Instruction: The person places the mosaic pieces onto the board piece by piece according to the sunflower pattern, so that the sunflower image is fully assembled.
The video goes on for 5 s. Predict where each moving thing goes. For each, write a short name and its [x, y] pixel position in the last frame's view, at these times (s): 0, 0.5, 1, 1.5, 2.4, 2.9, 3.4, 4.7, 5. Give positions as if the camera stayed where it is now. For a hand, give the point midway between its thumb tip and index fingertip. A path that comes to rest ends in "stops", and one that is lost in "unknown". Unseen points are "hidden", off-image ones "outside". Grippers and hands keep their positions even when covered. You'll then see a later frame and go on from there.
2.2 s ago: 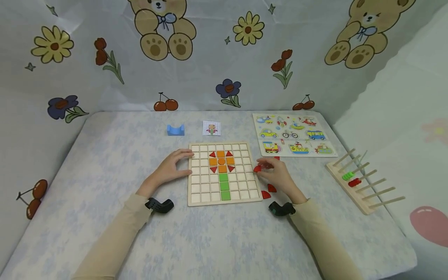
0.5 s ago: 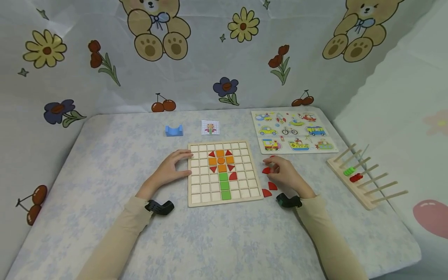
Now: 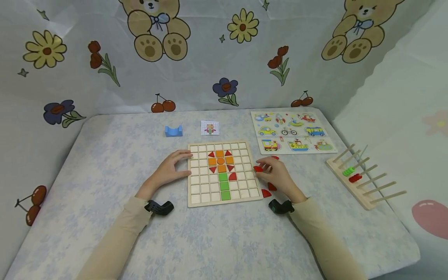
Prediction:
red quarter-circle mosaic piece: [258, 169] [241, 176] stops
red quarter-circle mosaic piece: [275, 158] [275, 158] [274, 158] [264, 167] [255, 170] [234, 184] stops
red quarter-circle mosaic piece: [272, 187] [272, 187] [272, 187] [272, 187] [272, 187] [272, 187] hidden [206, 178] [205, 178]
right hand: [258, 169] [242, 177] [276, 159] [266, 165] [254, 171] [234, 185] [255, 174] [206, 180] [203, 180]

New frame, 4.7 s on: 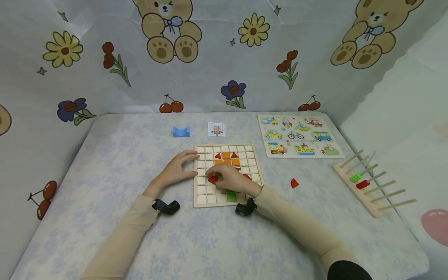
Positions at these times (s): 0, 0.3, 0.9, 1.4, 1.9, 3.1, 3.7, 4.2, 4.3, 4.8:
red quarter-circle mosaic piece: [294, 184] [294, 184] [294, 184] [294, 183] [287, 181] [219, 179] stops
right hand: [213, 181] [210, 181] [224, 174] [294, 180] [289, 181] [218, 179] [269, 189] [273, 191] stops

